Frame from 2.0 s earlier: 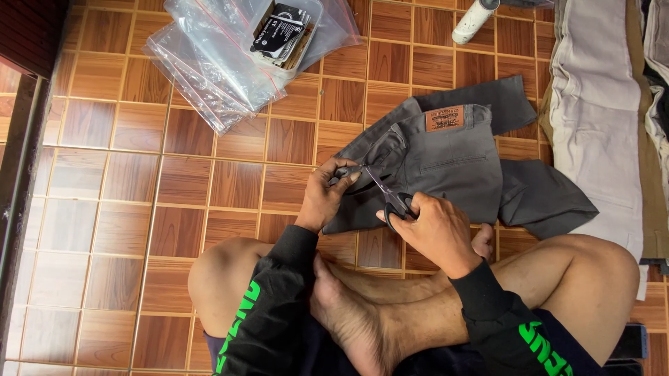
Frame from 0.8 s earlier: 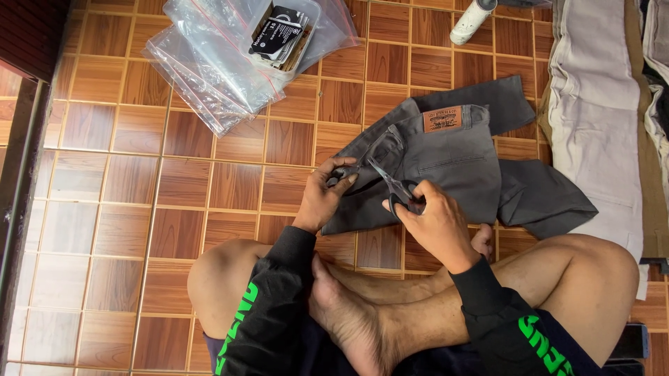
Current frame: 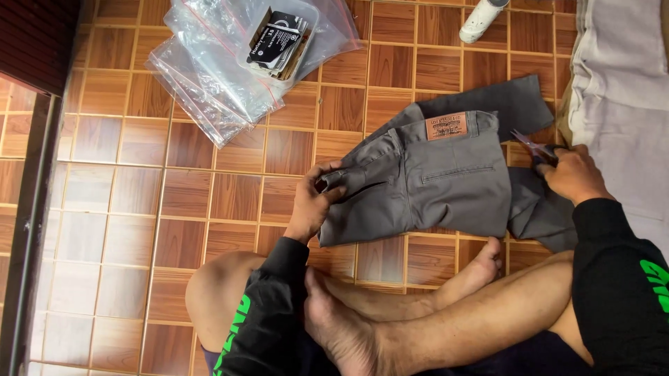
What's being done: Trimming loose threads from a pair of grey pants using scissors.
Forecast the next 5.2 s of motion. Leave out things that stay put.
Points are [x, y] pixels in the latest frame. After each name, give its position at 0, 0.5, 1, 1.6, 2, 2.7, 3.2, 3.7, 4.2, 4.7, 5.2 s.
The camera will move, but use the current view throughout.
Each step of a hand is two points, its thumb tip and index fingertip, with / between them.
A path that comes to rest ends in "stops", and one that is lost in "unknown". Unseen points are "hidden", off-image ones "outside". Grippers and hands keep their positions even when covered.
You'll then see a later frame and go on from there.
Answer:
grey pants: [444, 172] [444, 164] [430, 178] [436, 174] [431, 175] [431, 172] [446, 163] [451, 161] [443, 166] stops
left hand: [345, 190]/[341, 165] [346, 187]/[336, 146] [330, 165]/[311, 144] [328, 160]/[320, 149] [334, 162]/[333, 153] [339, 160]/[334, 150] [349, 162]/[337, 144] [347, 162]/[342, 150] [376, 241]/[386, 227] [359, 246]/[364, 230] [378, 238]/[387, 212]
right hand: [538, 166]/[554, 155] [527, 130]/[530, 115] [401, 162]/[408, 125] [424, 147]/[428, 140] [403, 141]/[411, 141] [413, 132]/[415, 137] unknown

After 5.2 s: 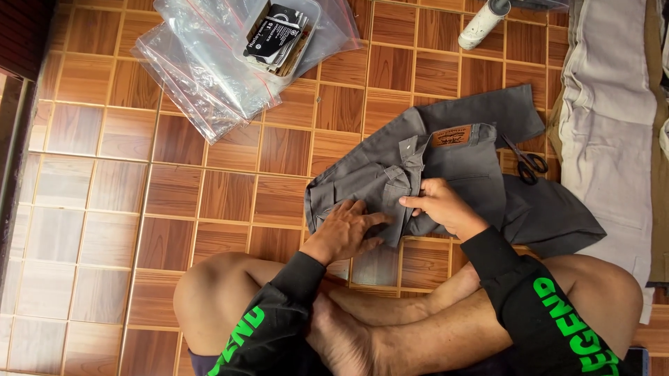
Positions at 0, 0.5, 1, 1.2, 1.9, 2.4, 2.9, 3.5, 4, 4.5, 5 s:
grey pants: [447, 173] [446, 172] [453, 173] [460, 176] [479, 183] [481, 186] [518, 175] [510, 195] [460, 194] [449, 195] [465, 157]
left hand: [380, 240]/[390, 214] [384, 240]/[385, 204] [394, 210]/[392, 198] [403, 204]/[390, 197] [285, 195]/[292, 205] [364, 245]/[350, 196] [354, 136]/[355, 130] [325, 118]/[310, 125] [344, 217]/[341, 201] [315, 202]/[315, 193] [335, 153]/[340, 140]
right hand: [402, 201]/[400, 193] [406, 205]/[404, 195] [408, 206]/[407, 197] [403, 207]/[402, 199] [408, 207]/[406, 198] [409, 200]/[412, 197] [552, 139]/[562, 153] [417, 280]/[408, 260] [391, 294]/[390, 269] [406, 216]/[408, 217] [430, 164]/[427, 146]

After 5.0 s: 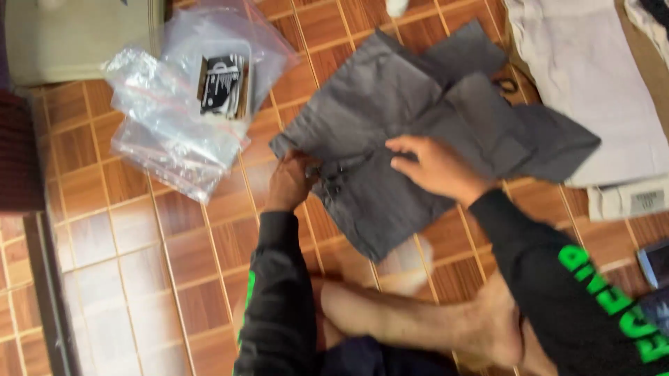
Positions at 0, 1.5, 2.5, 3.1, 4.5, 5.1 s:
grey pants: [423, 141] [393, 116] [385, 111] [384, 109] [385, 110] [417, 121]
left hand: [317, 178]/[317, 163] [326, 115]/[328, 113] [326, 113]/[333, 111] [332, 117]/[333, 107] [332, 120]/[333, 107] [330, 121]/[315, 103]
right hand: [393, 161]/[386, 145] [360, 110]/[360, 117] [341, 108]/[339, 98] [347, 103]/[334, 96] [343, 115]/[326, 110] [490, 89]/[502, 78]

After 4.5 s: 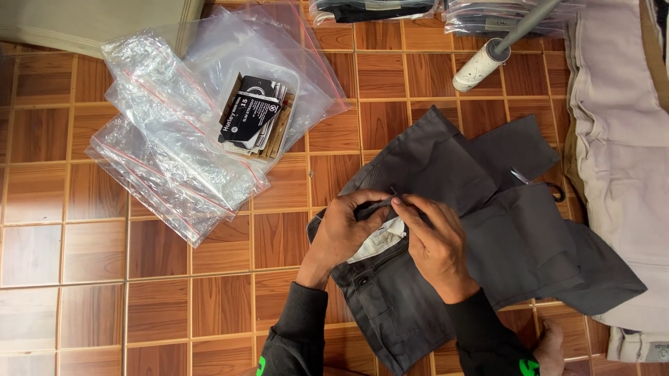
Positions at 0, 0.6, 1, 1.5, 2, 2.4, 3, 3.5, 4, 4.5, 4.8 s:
grey pants: [476, 232] [496, 240] [496, 240] [496, 240] [496, 240] [518, 233] [504, 221] stops
black-handled scissors: [539, 186] [539, 186] [545, 186] [522, 181] [403, 184] [425, 194] [438, 233] [407, 231] stops
left hand: [393, 211]/[398, 194] [397, 222]/[380, 188] unknown
right hand: [410, 209]/[391, 200] [561, 200]/[573, 187] [567, 210]/[562, 189] [516, 203]/[529, 189] [395, 211]/[417, 174] [413, 216]/[433, 185] [416, 245]/[450, 251] [400, 252]/[428, 253] stops

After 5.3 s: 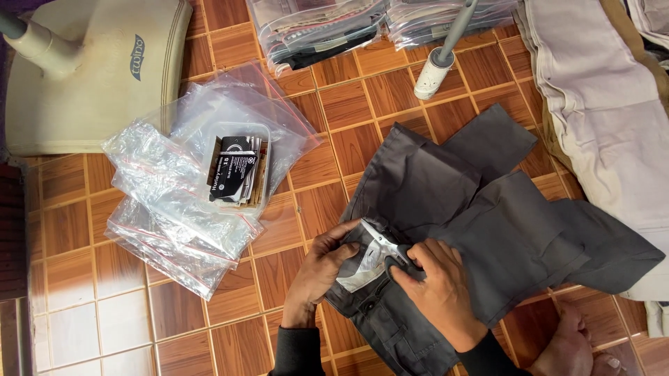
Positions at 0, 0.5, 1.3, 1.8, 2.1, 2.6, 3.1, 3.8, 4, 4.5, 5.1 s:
black-handled scissors: [392, 250] [393, 250] [400, 248] [396, 250] [395, 252] [394, 252] [399, 247] [402, 247] [404, 249] [408, 244] [401, 249]
left hand: [357, 247]/[366, 221] [358, 249]/[367, 221] [360, 248]/[369, 224] [361, 247]/[368, 223] [360, 248]/[367, 224] [360, 249]/[369, 224] [364, 248]/[369, 229] [365, 245]/[371, 225] [365, 235]/[370, 224] [381, 240]/[382, 238] [386, 237]/[377, 243]
right hand: [395, 268]/[411, 267] [396, 273]/[414, 260] [405, 269]/[419, 264] [401, 267]/[418, 268] [400, 273]/[415, 268] [396, 279]/[416, 259] [401, 265]/[417, 266] [405, 265]/[418, 264] [397, 269]/[420, 266] [397, 264]/[398, 251] [390, 266]/[393, 252]

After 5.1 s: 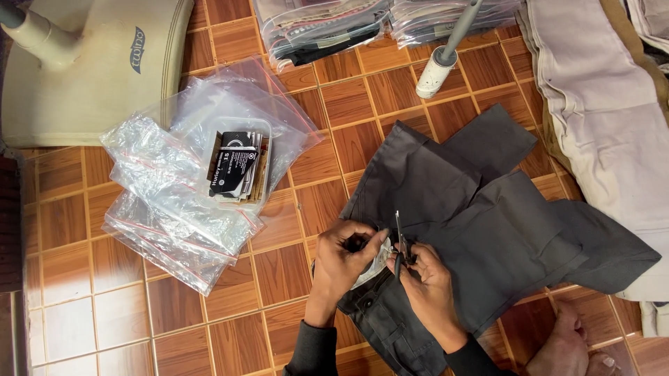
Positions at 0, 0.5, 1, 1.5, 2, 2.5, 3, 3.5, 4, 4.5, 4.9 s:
black-handled scissors: [401, 248] [400, 254] [389, 257] [387, 253] [403, 252] [397, 256] [396, 256] [395, 259] [402, 258] [409, 246] [404, 252]
left hand: [387, 235]/[378, 241] [379, 239]/[372, 237] [367, 247]/[370, 230] [364, 244]/[369, 231] [363, 237]/[370, 226] [361, 237]/[369, 228] [363, 238]/[369, 228] [362, 238]/[371, 227] [364, 240]/[370, 228] [356, 245]/[370, 224] [370, 235]/[377, 219]
right hand: [390, 264]/[392, 250] [387, 272]/[404, 280] [374, 282]/[402, 271] [384, 271]/[401, 266] [392, 267]/[415, 263] [393, 269]/[411, 260] [394, 269]/[410, 265] [393, 274]/[409, 267] [400, 270]/[412, 267] [403, 268]/[423, 253] [404, 271]/[423, 259]

